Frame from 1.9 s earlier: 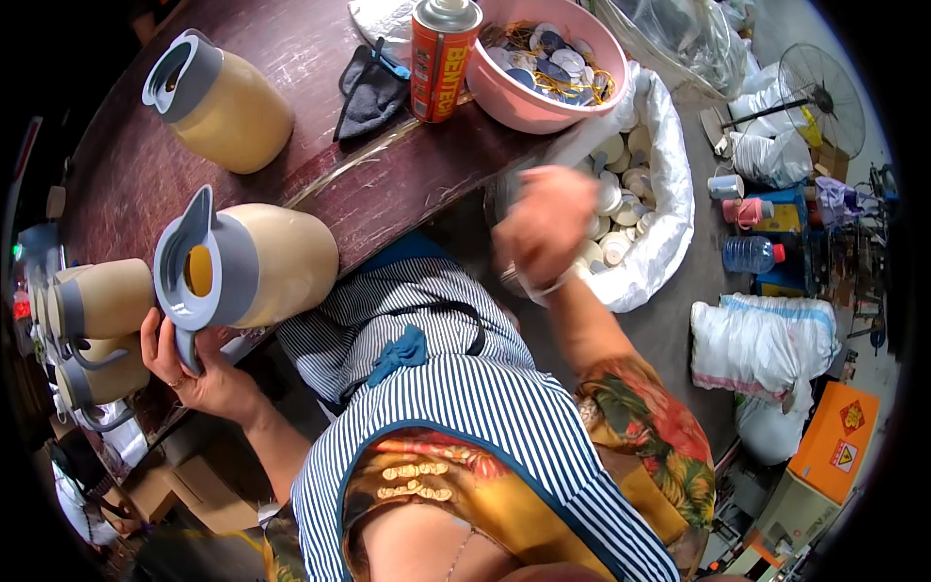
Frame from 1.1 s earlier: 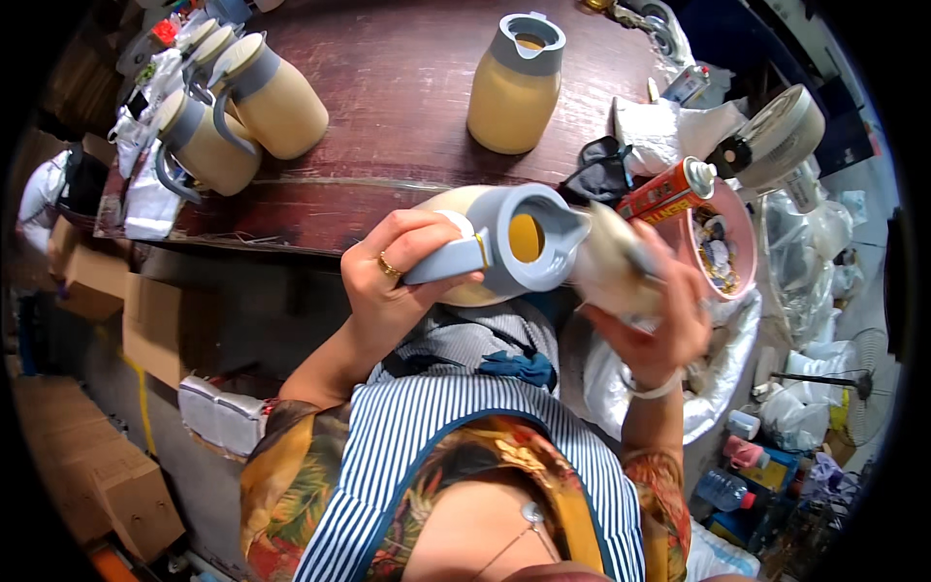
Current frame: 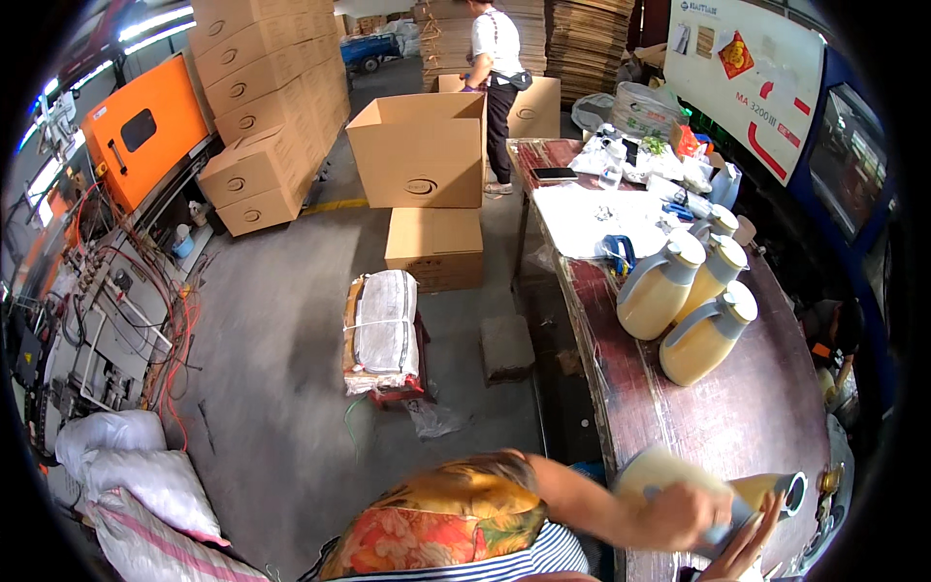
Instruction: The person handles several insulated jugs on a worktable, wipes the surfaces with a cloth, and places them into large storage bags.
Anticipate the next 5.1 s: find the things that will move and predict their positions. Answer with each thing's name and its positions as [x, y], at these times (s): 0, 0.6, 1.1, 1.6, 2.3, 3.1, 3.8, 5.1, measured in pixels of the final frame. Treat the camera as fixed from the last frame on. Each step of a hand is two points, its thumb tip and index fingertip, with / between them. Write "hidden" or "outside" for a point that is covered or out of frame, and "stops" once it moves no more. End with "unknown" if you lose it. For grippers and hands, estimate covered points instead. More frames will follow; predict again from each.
cream insulated jug with grey handle: [681, 498] [632, 515] [602, 337] [288, 230] [253, 185] stops
cream insulated jug with grey handle: [765, 495] [765, 495] [765, 495] [765, 495] [379, 287] [404, 200] [404, 200] [280, 284]
cream jug lid: hidden hidden [639, 294] [242, 192] [191, 149] stops
round dark blue hang tag: hidden hidden hidden hidden hidden [605, 224] [561, 194] hidden
left hand: [710, 535]/[718, 514] [682, 512]/[703, 484] [586, 330]/[573, 318] [242, 236]/[228, 250] [344, 314]/[330, 318] [452, 344]/[440, 289] [465, 170]/[467, 164] [232, 341]/[202, 332]
right hand: [757, 519]/[777, 496] [665, 565]/[695, 520] [628, 355]/[661, 303] [545, 211]/[557, 175] [520, 187]/[523, 170] [626, 218]/[615, 193] [579, 198]/[574, 191] [594, 190]/[601, 195]

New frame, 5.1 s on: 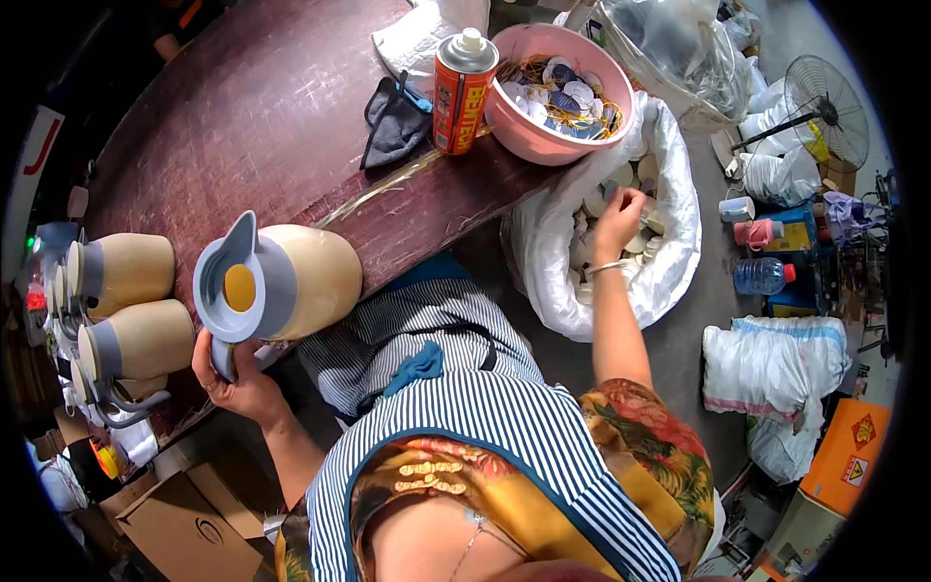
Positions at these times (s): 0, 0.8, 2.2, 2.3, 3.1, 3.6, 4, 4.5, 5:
cream insulated jug with grey handle: [284, 281] [500, 278] [464, 326] [471, 335] [517, 188] [463, 153] [453, 141] stops
cream jug lid: hidden [586, 289] [560, 313] [558, 334] [538, 141] [454, 96] [449, 81] stops
dark green flip-top water bottle: [744, 216] [744, 216] [744, 216] [744, 216] [744, 216] [744, 216] [732, 209] [831, 262] [643, 279]
left hand: [234, 337]/[205, 328] [498, 303]/[503, 242] [505, 294]/[517, 252] [512, 293]/[521, 252] [510, 205]/[484, 190] [430, 161]/[410, 159] [453, 240]/[453, 222] [729, 303]/[752, 216] [672, 353]/[680, 209]
right hand: [598, 191]/[605, 196] [631, 259]/[600, 218] [564, 391]/[543, 343] [561, 400]/[539, 359] [545, 226]/[577, 175] [747, 246]/[770, 245] [721, 209]/[744, 213] [835, 259]/[846, 240] [584, 349]/[653, 281]

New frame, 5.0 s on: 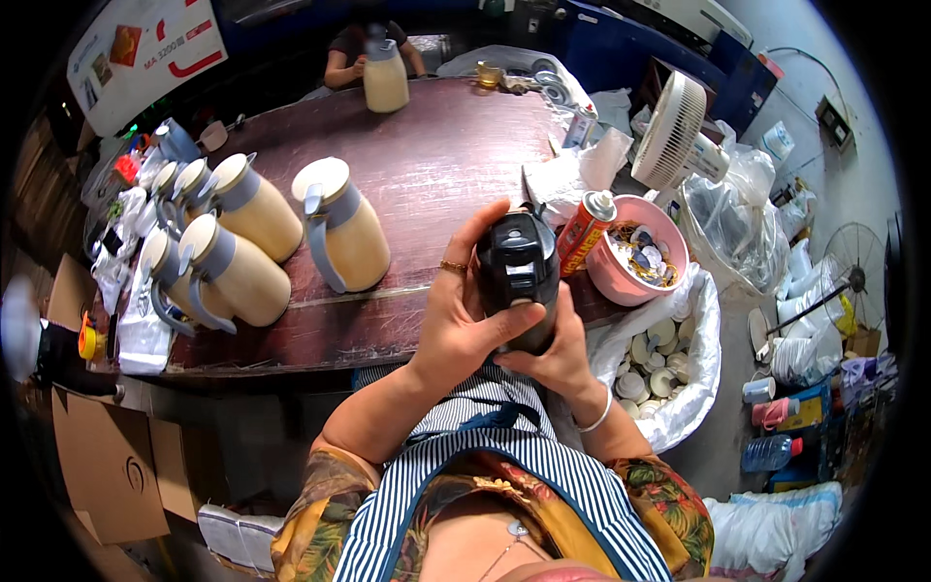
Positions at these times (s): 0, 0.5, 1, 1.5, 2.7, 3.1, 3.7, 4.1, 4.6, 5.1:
dark green flip-top water bottle: [518, 276] [474, 328] [504, 300] [554, 301] [661, 356] [698, 350] [714, 363] [725, 385] [721, 361] [723, 358]
left hand: [547, 323]/[508, 205] [447, 177]/[469, 184] [528, 320]/[474, 250] [298, 421]/[103, 250] unknown
right hand: [497, 357]/[535, 274] [462, 379]/[489, 311] [470, 343]/[513, 290] [513, 338]/[553, 290] [566, 316]/[746, 282] [665, 287]/[797, 283] [724, 294]/[838, 320] [722, 294]/[856, 334] [710, 264]/[851, 302] [699, 245]/[852, 297]

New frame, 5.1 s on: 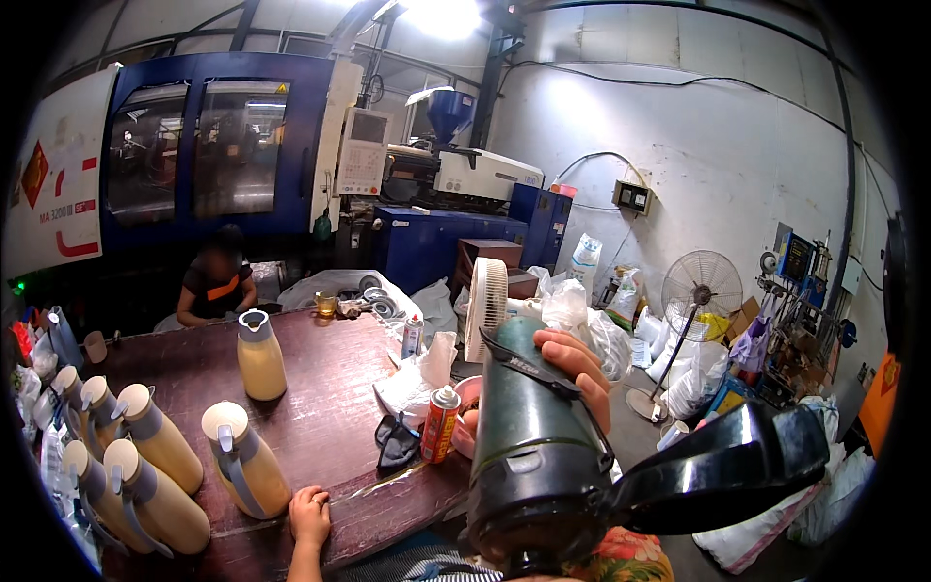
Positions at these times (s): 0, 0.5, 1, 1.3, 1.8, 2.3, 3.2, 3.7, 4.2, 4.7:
dark green flip-top water bottle: [538, 442] [522, 446] [535, 451] [520, 457] [521, 450] [514, 457] [519, 473] [520, 473] [517, 466] [529, 459]
right hand: [497, 402]/[586, 372] [494, 411]/[580, 380] [498, 414]/[575, 382] [489, 430]/[554, 387] [442, 430]/[534, 357] [490, 428]/[557, 388] [492, 436]/[574, 403] [491, 439]/[571, 403] [518, 443]/[538, 400] [534, 432]/[538, 394]

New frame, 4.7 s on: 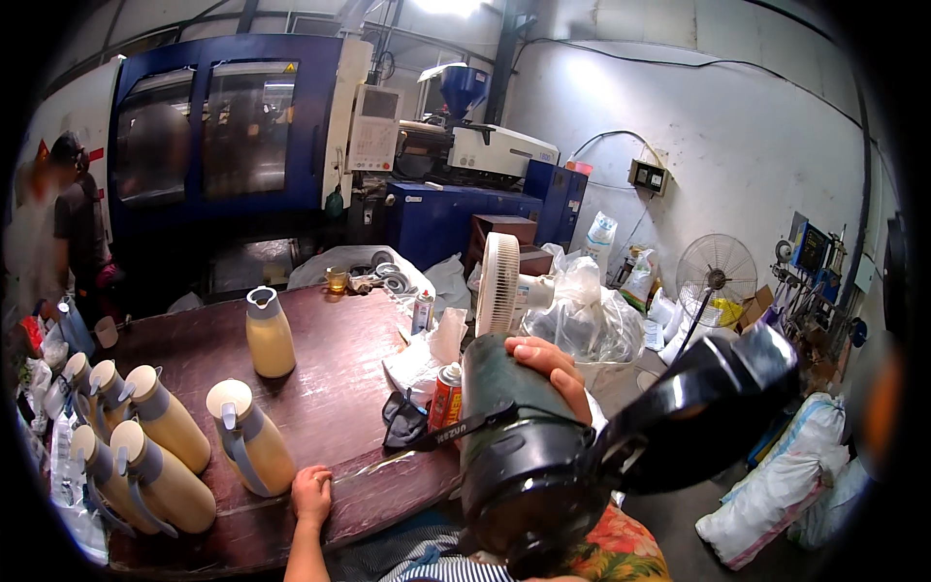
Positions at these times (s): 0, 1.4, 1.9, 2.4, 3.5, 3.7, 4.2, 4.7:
dark green flip-top water bottle: [528, 444] [547, 492] [546, 488] [550, 455] [567, 473] [566, 476] [575, 482] [558, 476]
right hand: [536, 416]/[539, 375] [510, 451]/[620, 419] [511, 453]/[615, 421] [467, 443]/[568, 366] [528, 434]/[626, 400] [535, 435]/[634, 405] [531, 432]/[643, 413] [521, 438]/[619, 408]

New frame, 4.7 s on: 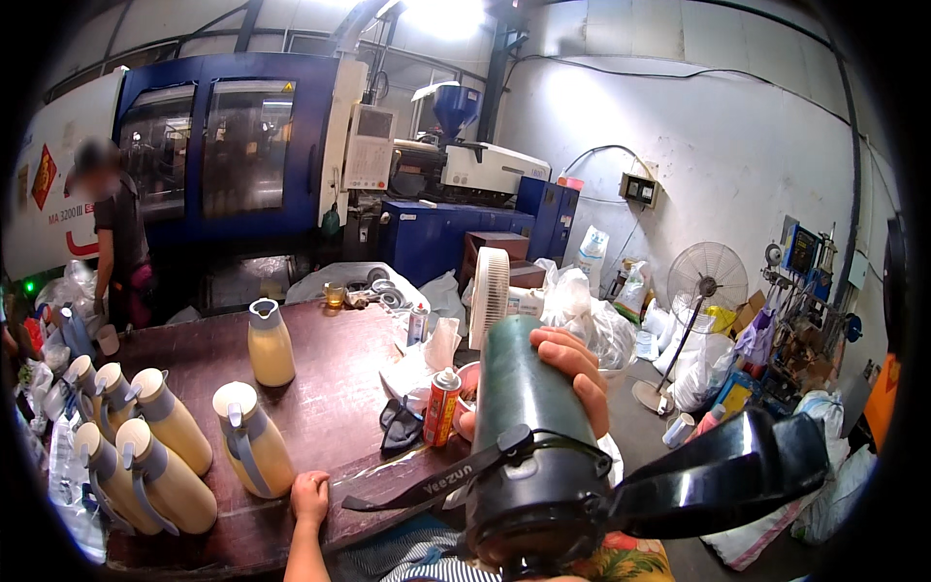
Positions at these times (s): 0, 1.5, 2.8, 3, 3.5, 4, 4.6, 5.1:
cream insulated jug with grey handle: [255, 442] [255, 442] [255, 442] [255, 442] [255, 442] [255, 442] [231, 430] [220, 399]
cream jug lid: [234, 400] [234, 400] [234, 400] [234, 400] [234, 400] [234, 400] [212, 392] [206, 355]
dark green flip-top water bottle: [535, 441] [398, 471] [522, 315] [489, 329] [461, 340] [475, 347] [465, 347] [465, 347]
left hand: [325, 482]/[326, 479] [398, 481]/[347, 442] [285, 515]/[267, 499] [299, 528]/[287, 513] [311, 529]/[305, 520] [283, 508]/[253, 505] [249, 439]/[247, 445] [222, 453]/[212, 449]
right hand: [503, 411]/[583, 378] [399, 506]/[405, 466] [510, 325]/[523, 312] [471, 339]/[495, 319] [458, 361]/[461, 344] [475, 350]/[478, 341] [431, 466]/[424, 456] [281, 364]/[274, 335]

